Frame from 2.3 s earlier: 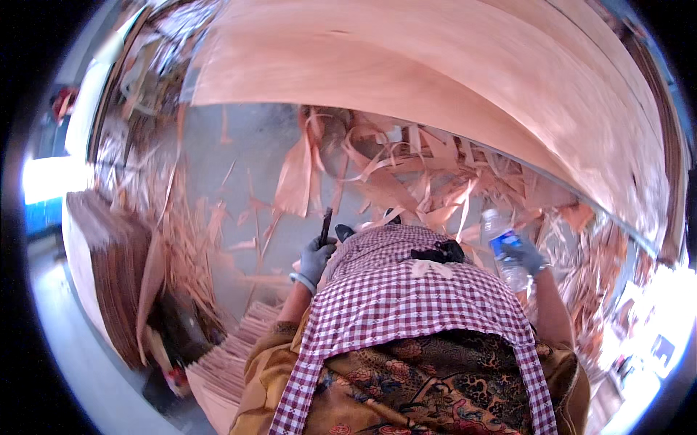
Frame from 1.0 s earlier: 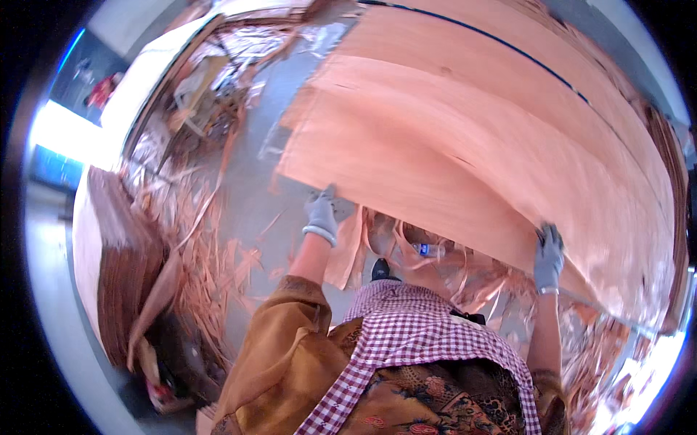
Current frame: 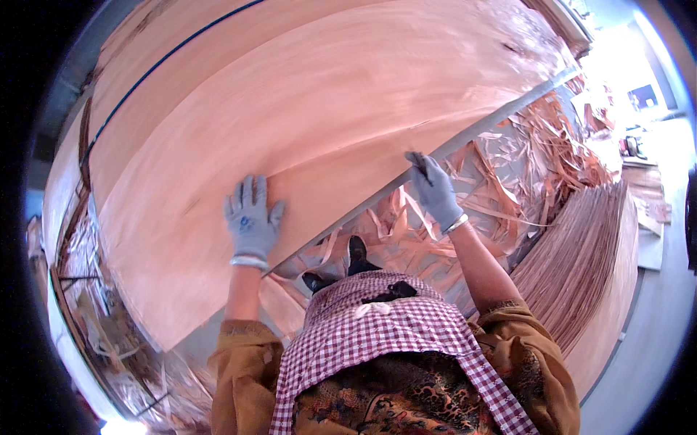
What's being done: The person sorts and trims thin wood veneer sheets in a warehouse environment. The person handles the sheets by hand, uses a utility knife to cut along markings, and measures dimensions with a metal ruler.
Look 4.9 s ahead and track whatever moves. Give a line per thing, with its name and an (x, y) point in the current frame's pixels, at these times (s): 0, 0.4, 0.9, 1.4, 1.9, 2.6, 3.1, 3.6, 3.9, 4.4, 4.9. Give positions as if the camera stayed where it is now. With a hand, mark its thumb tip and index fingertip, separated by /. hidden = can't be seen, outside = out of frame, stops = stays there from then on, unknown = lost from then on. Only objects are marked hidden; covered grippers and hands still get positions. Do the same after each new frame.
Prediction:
black utility knife: (418, 163) (476, 132) (490, 141) (353, 181) (355, 195) (335, 202) (359, 198) (360, 198) (357, 196) (353, 203) (391, 165)
large knotted veneer sheet: (300, 147) (329, 118) (305, 146) (364, 107) (279, 161) (324, 129) (280, 165) (286, 164) (284, 166) (320, 147) (356, 109)
left hand: (277, 204)/(261, 179) (278, 198)/(266, 176) (303, 205)/(292, 179) (295, 211)/(278, 188) (301, 212)/(282, 190) (203, 222)/(175, 215) unknown
right hand: (414, 172)/(412, 154) (468, 123)/(471, 128) (471, 144)/(471, 146) (363, 178)/(352, 159) (372, 191)/(351, 172) (350, 197)/(337, 178) (376, 195)/(356, 179) (376, 195)/(358, 179) (374, 192)/(358, 175) (368, 199)/(356, 186) (403, 170)/(394, 160)

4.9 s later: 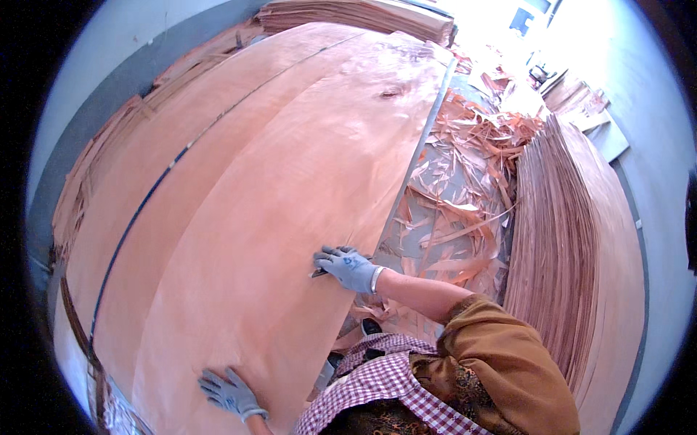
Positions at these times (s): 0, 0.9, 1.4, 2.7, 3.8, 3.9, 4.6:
black utility knife: (321, 272) (409, 171) (411, 176) (294, 318) hidden hidden (270, 362)
large knotted veneer sheet: (278, 234) (315, 178) (316, 184) (215, 353) (208, 352) (220, 350) (235, 344)
left hand: (226, 371)/(203, 373) (227, 370)/(207, 375) (232, 373)/(212, 373) (256, 369)/(229, 367) outside outside outside
right hand: (332, 271)/(321, 267) (400, 164)/(400, 169) (400, 180)/(400, 179) (295, 316)/(275, 312) (296, 313)/(289, 301) (299, 314)/(295, 304) (278, 356)/(274, 349)

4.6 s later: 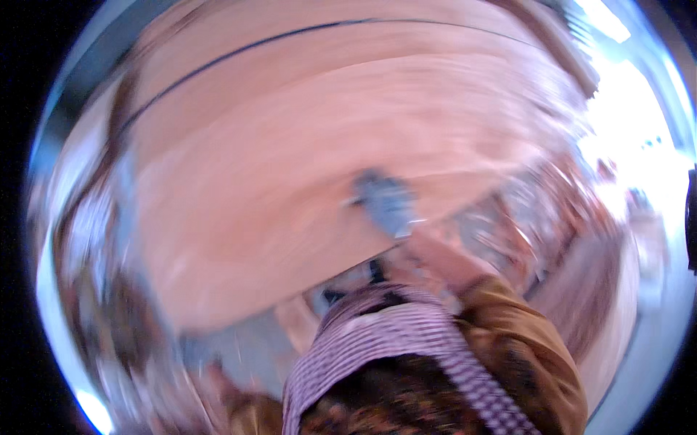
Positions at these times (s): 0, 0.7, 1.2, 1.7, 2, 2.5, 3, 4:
black utility knife: (354, 201) (333, 180) (182, 269) (216, 243) (325, 188) (426, 146) (474, 133) (548, 121)
large knotted veneer sheet: (338, 163) (269, 203) (405, 136) stops
left hand: (196, 314)/(180, 310) (214, 303)/(196, 299) (214, 293)/(188, 289) (210, 296)/(184, 291) (200, 296)/(178, 286) (293, 240)/(270, 217) (460, 152)/(443, 130) (543, 130)/(534, 118)
right hand: (368, 200)/(368, 193) (336, 193)/(336, 186) (189, 271)/(198, 262) (227, 245)/(232, 237) (334, 194)/(334, 190) (443, 151)/(438, 150) (488, 139)/(482, 137) (555, 124)/(552, 123)

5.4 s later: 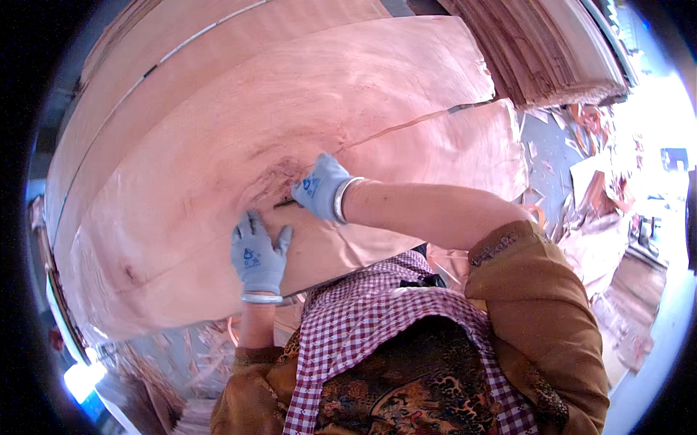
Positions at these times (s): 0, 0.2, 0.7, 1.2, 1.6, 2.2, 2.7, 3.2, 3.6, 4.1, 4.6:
black utility knife: (286, 202) (357, 163) (392, 148) (496, 128) (473, 132) (463, 175) (469, 203) (520, 198) (500, 232) (430, 238) (510, 206)
small veneer offcut: hidden hidden hidden hidden hidden (483, 161) (483, 161) (487, 164) (500, 176) hidden hidden
left hand: (280, 230)/(250, 212) (275, 234)/(245, 218) (414, 172)/(382, 154) (418, 171)/(405, 147) (435, 162)/(424, 138) (440, 160)/(434, 136) (458, 191)/(460, 157) (461, 197)/(464, 155) (458, 207)/(462, 155) (457, 208)/(461, 157) (466, 196)/(465, 155)
right hand: (321, 198)/(317, 195) (379, 160)/(370, 158) (424, 146)/(418, 142) (508, 133)/(509, 129) (477, 146)/(480, 154) (468, 193)/(474, 193) (473, 224)/(480, 222) (509, 210)/(507, 199) (490, 220)/(492, 216) (434, 216)/(434, 209) (505, 213)/(501, 214)

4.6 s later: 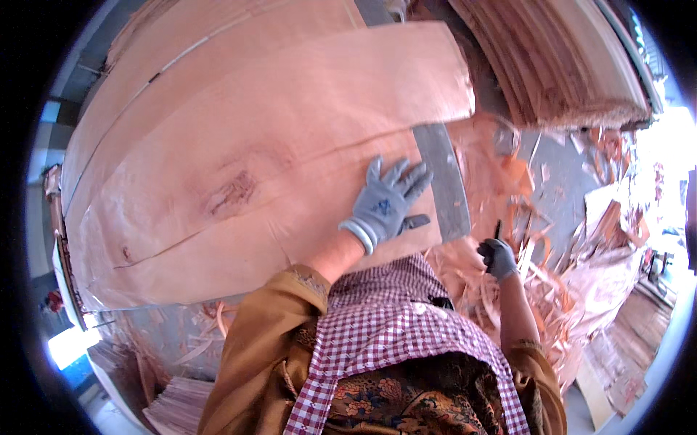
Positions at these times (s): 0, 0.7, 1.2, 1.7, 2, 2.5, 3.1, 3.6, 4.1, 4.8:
black utility knife: (497, 232) (389, 39) (379, 40) (388, 67) (424, 141) (481, 119) (492, 131) (395, 127) outside outside
large knotted veneer sheet: (223, 174) (223, 174) (223, 174) (223, 174) (223, 174) (223, 174) (223, 174) (231, 179) (258, 63) (221, 10)
left hand: (425, 221)/(428, 175) (421, 215)/(424, 181) (422, 209)/(425, 174) (417, 206)/(391, 140) (415, 202)/(390, 140) (419, 201)/(391, 137) (403, 209)/(371, 180) (412, 200)/(380, 177) (418, 189)/(386, 172) (403, 186)/(369, 167)
right hand: (490, 239)/(486, 240) (390, 53)/(393, 63) (381, 60)/(385, 66) (396, 90)/(403, 92) (432, 162)/(439, 155) (478, 143)/(471, 134) (495, 146)/(494, 147) (404, 119)/(386, 107) outside outside

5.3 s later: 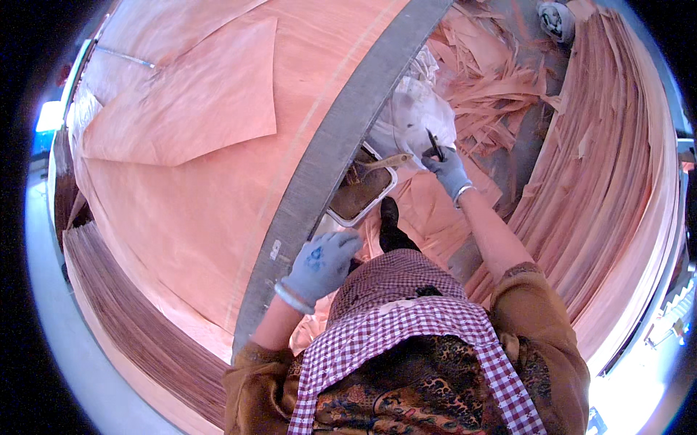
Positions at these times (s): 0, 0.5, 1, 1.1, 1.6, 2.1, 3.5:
black utility knife: (436, 146) (414, 148) (568, 173) (594, 152) (521, 158) (393, 163) (388, 189)
white tape strip: hidden hidden (531, 188) (567, 156) (457, 205) (453, 223) hidden
wooden-handled brush: (379, 165) (379, 165) (379, 165) (379, 165) (379, 165) (378, 171) (381, 190)
left hand: (340, 258)/(357, 244) (383, 209)/(386, 195) (443, 214)/(440, 205) (425, 220)/(422, 212) (418, 243)/(413, 237) (448, 258)/(445, 253) (334, 244)/(329, 239)
right hand: (423, 161)/(425, 154) (413, 161)/(417, 150) (557, 183)/(552, 173) (586, 168)/(583, 162) (521, 176)/(513, 164) (413, 164)/(406, 153) (392, 193)/(387, 183)

